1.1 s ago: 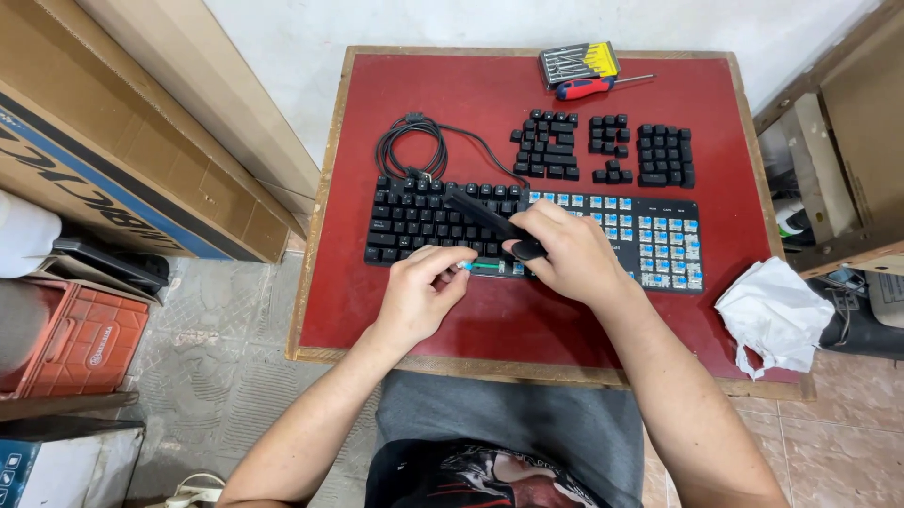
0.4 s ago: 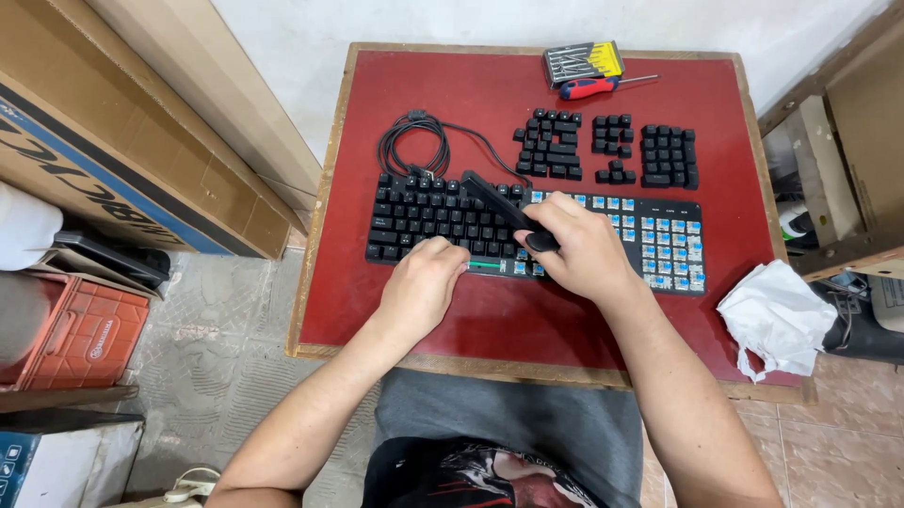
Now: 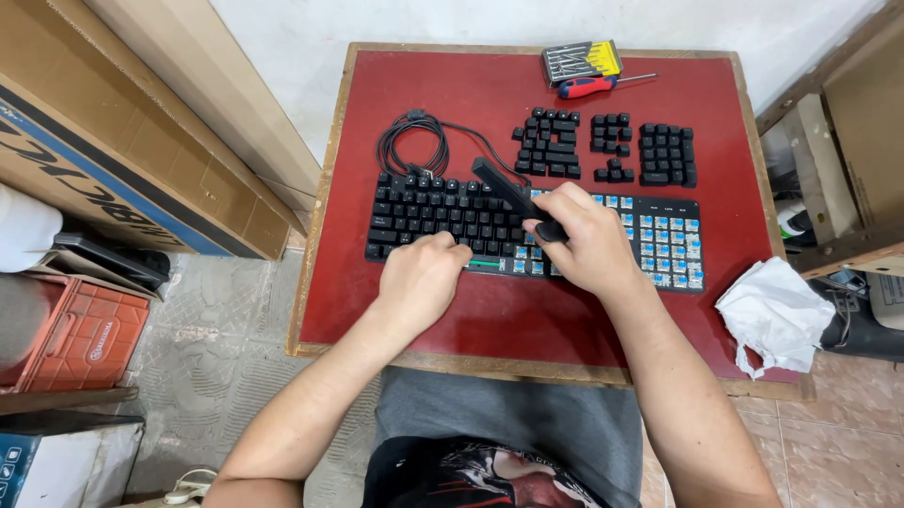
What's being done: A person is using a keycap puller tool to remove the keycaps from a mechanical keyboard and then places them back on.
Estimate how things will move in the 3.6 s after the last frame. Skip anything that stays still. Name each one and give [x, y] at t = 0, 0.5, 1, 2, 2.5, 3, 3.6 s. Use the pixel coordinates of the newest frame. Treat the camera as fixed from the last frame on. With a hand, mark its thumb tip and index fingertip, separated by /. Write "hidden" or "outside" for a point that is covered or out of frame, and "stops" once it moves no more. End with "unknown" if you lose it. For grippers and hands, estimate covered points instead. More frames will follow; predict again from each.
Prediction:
black spacebar keycap: [506, 189] [612, 123] [579, 135] [464, 161] stops
black keycap puller: [549, 230] [633, 179] [617, 164] [562, 132] [676, 233] [675, 242] [666, 270]
black mechanical keyboard: [531, 234] [531, 234] [531, 234] [531, 234] [526, 257] [528, 257] [524, 271]
coiled black keyboard cable: [415, 145] [439, 143] [440, 161] [429, 194] [434, 194] stops
left hand: [455, 259]/[459, 259] [462, 132]/[457, 112] [464, 155]/[455, 151] [439, 174]/[436, 168] [443, 166]/[436, 176] stops
right hand: [527, 222]/[528, 208] [610, 161]/[622, 141] [616, 170]/[615, 150] [548, 155]/[551, 135] [648, 241]/[680, 215] [646, 241]/[683, 217] [641, 262]/[685, 251]

